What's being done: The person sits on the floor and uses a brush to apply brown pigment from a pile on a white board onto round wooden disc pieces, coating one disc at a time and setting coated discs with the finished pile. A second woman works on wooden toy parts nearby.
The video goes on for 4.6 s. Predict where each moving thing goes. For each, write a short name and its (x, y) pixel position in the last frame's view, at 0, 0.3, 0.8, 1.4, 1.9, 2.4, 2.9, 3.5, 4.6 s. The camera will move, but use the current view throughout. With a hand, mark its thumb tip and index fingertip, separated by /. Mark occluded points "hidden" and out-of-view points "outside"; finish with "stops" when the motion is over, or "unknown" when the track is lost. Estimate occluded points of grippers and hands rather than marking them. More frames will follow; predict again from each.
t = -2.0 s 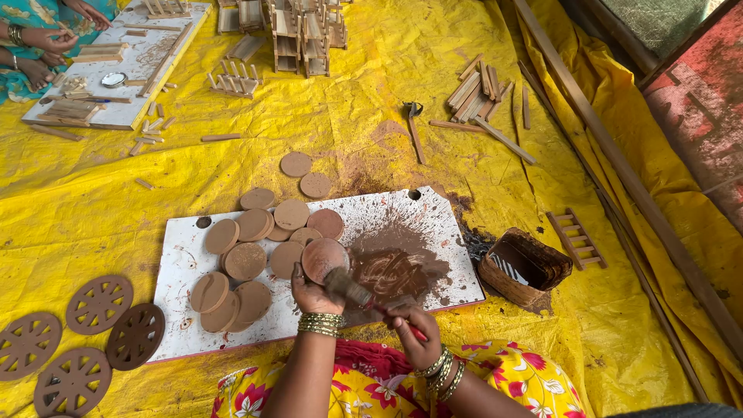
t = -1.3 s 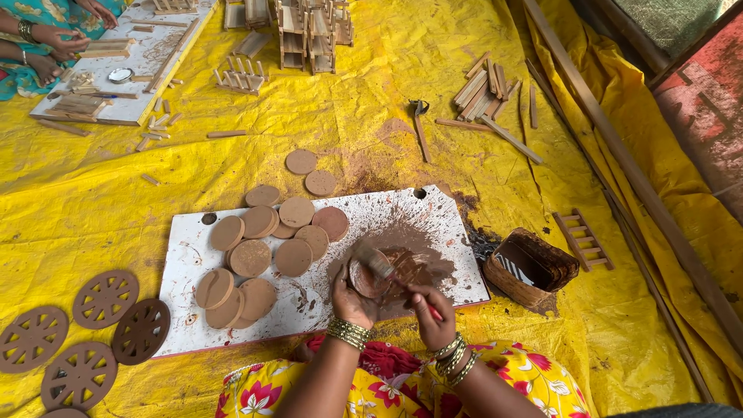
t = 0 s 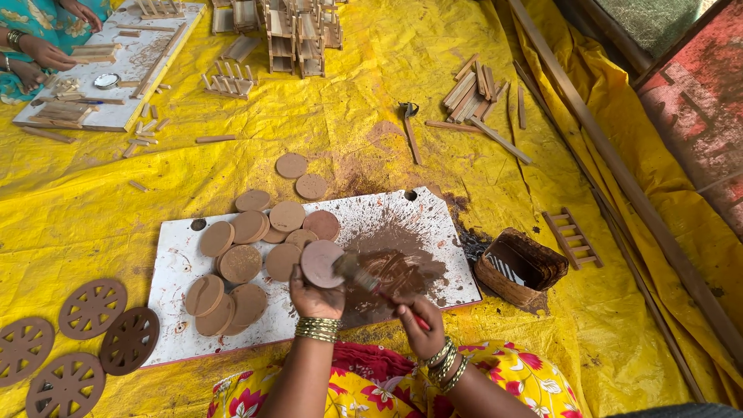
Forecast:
red-handled paintbrush: (383, 291) (388, 281) (383, 295) (393, 285) (378, 298) (365, 311) (366, 308) (388, 281) (382, 285)
round wooden disc: (324, 264) (358, 281) (361, 280) (359, 280) (341, 271) (330, 269) (341, 271) (344, 275) (337, 272)
left hand: (293, 263)/(314, 245) (330, 266)/(347, 256) (331, 270)/(351, 257) (332, 266)/(348, 257) (314, 265)/(334, 252) (298, 267)/(319, 252) (311, 257)/(328, 256) (319, 264)/(336, 252) (309, 262)/(328, 248)
right hand: (400, 308)/(394, 305) (406, 299)/(400, 294) (402, 307)/(395, 303) (409, 300)/(402, 301) (397, 314)/(391, 310) (385, 330)/(381, 325) (385, 324)/(382, 319) (402, 297)/(397, 294) (393, 303)/(390, 298)

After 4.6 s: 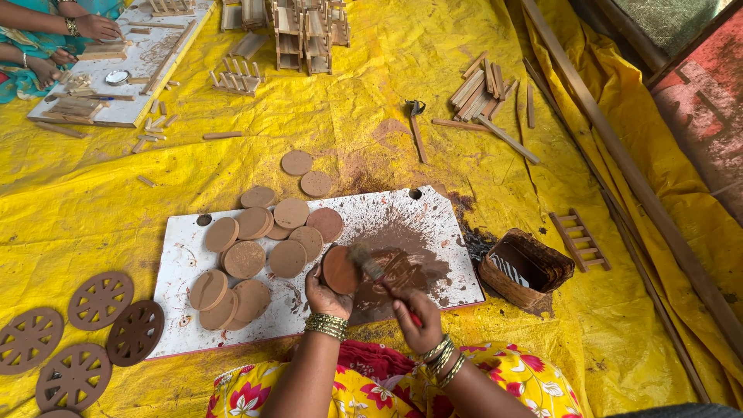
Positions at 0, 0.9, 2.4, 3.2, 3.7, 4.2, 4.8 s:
round wooden disc: (340, 269) (349, 272) (334, 271) (346, 268) (345, 260) (355, 272) (341, 269)
left hand: (312, 259)/(332, 245) (319, 255)/(343, 246) (313, 246)/(315, 243) (342, 250)/(338, 249) (340, 253)/(346, 245) (344, 266)/(353, 253) (319, 250)/(339, 245)
right hand: (396, 302)/(393, 296) (407, 297)/(403, 291) (409, 293)/(399, 289) (415, 284)/(406, 279) (407, 287)/(398, 284) (409, 284)/(401, 280) (399, 302)/(392, 301)

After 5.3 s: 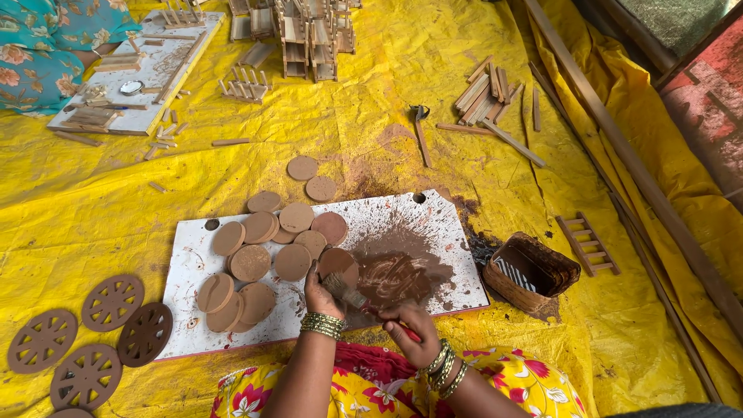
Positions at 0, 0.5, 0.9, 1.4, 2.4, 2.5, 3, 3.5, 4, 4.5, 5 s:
red-handled paintbrush: (370, 308) (375, 305) (381, 308) (380, 305) (379, 301) (391, 286) (391, 286) (405, 278) (418, 275) (424, 273) (433, 267)
round wooden disc: (338, 268) (341, 267) (349, 272) (342, 273) (345, 275) (356, 278) (349, 276) (296, 269) outside outside outside
left hand: (313, 258)/(327, 250) (317, 256)/(333, 246) (327, 256)/(345, 253) (319, 262)/(338, 252) (323, 257)/(347, 249) (336, 257)/(353, 250) (328, 260)/(342, 247) (263, 261)/(281, 235) outside outside outside
right hand: (391, 324)/(388, 320) (390, 316)/(387, 317) (398, 320)/(400, 324) (395, 315)/(395, 319) (391, 317)/(389, 312) (400, 302)/(399, 300) (398, 304)/(397, 300) (408, 283)/(411, 288) (413, 267)/(416, 266) (425, 267)/(425, 264) (433, 267)/(433, 261)

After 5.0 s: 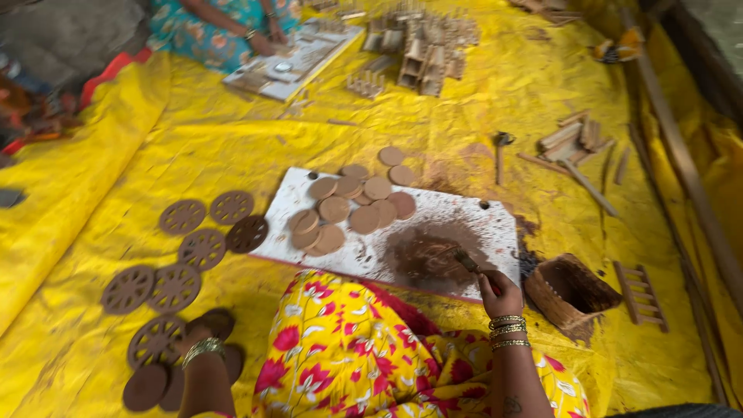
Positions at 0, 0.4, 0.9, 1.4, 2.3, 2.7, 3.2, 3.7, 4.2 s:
red-handled paintbrush: (478, 272) (575, 293) (557, 286) (562, 303) (558, 304) (565, 310) (567, 304) (567, 269) (418, 282)
round wooden disc: (200, 339) (217, 315) stops
round wooden disc: (363, 219) (363, 219) (363, 219) (363, 219) (367, 218) (368, 219) (394, 212) (406, 241) (402, 226)
left hand: (196, 302)/(177, 326) (251, 265)/(199, 290) (375, 241)/(350, 219) (362, 247)/(338, 215) (381, 247)/(361, 212) (381, 241)/(357, 208) (391, 206)/(390, 193) (383, 228)/(404, 227) (377, 219)/(399, 219)
right hand: (479, 271)/(481, 267) (579, 277)/(580, 279) (560, 278)/(562, 282) (566, 291)/(567, 295) (566, 292)/(570, 301) (575, 297)/(576, 304) (585, 287)/(588, 295) (596, 304)/(583, 289) (429, 297)/(428, 283)

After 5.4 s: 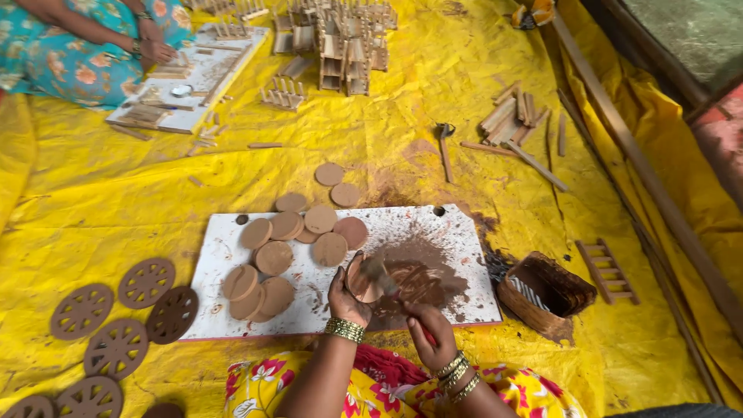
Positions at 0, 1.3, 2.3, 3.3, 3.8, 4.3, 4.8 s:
red-handled paintbrush: (399, 300) (387, 315) (399, 305) (393, 303) (404, 296) (404, 306) (384, 320)
round wooden disc: (363, 279) (359, 274) (347, 268) (351, 269) (369, 280) (365, 279) (340, 264)
left hand: (336, 263)/(358, 251) (337, 257)/(355, 250) (316, 260)/(336, 248) (337, 254)/(347, 247) (352, 263)/(363, 254) (348, 262)/(364, 255) (320, 255)/(336, 250)
right hand: (410, 325)/(404, 313) (403, 326)/(398, 319) (409, 324)/(403, 317) (400, 312)/(397, 304) (405, 313)/(405, 307) (410, 324)/(409, 313) (399, 331)/(397, 326)

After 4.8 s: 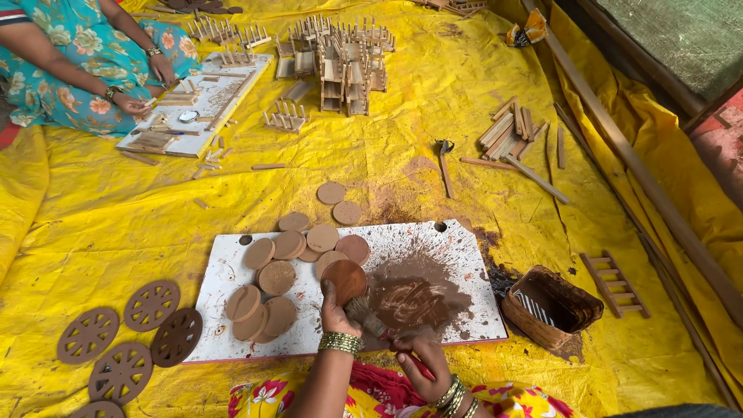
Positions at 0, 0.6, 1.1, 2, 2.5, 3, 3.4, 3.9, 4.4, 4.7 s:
red-handled paintbrush: (389, 339) (412, 324) (405, 336) (399, 335) (400, 333) (410, 330) (424, 315) (433, 314) (439, 303) (409, 326)
round wooden disc: (344, 282) (351, 280) (349, 287) (352, 288) (362, 280) (360, 287) (371, 294) (374, 293) (368, 291) (358, 288)
left hand: (323, 274)/(339, 268) (352, 277)/(343, 270) (350, 274)/(336, 271) (356, 278)/(348, 280) (364, 273)/(357, 277) (362, 282)/(352, 269) (371, 290)/(360, 272) (374, 285)/(364, 278) (370, 283)/(354, 284) (360, 279)/(337, 280)
right hand: (404, 350)/(402, 345) (425, 333)/(418, 327) (416, 342)/(410, 339) (413, 333)/(408, 338) (419, 336)/(411, 333) (425, 334)/(416, 334) (443, 321)/(432, 323) (451, 319)/(440, 317) (455, 313)/(444, 311) (422, 330)/(415, 332)

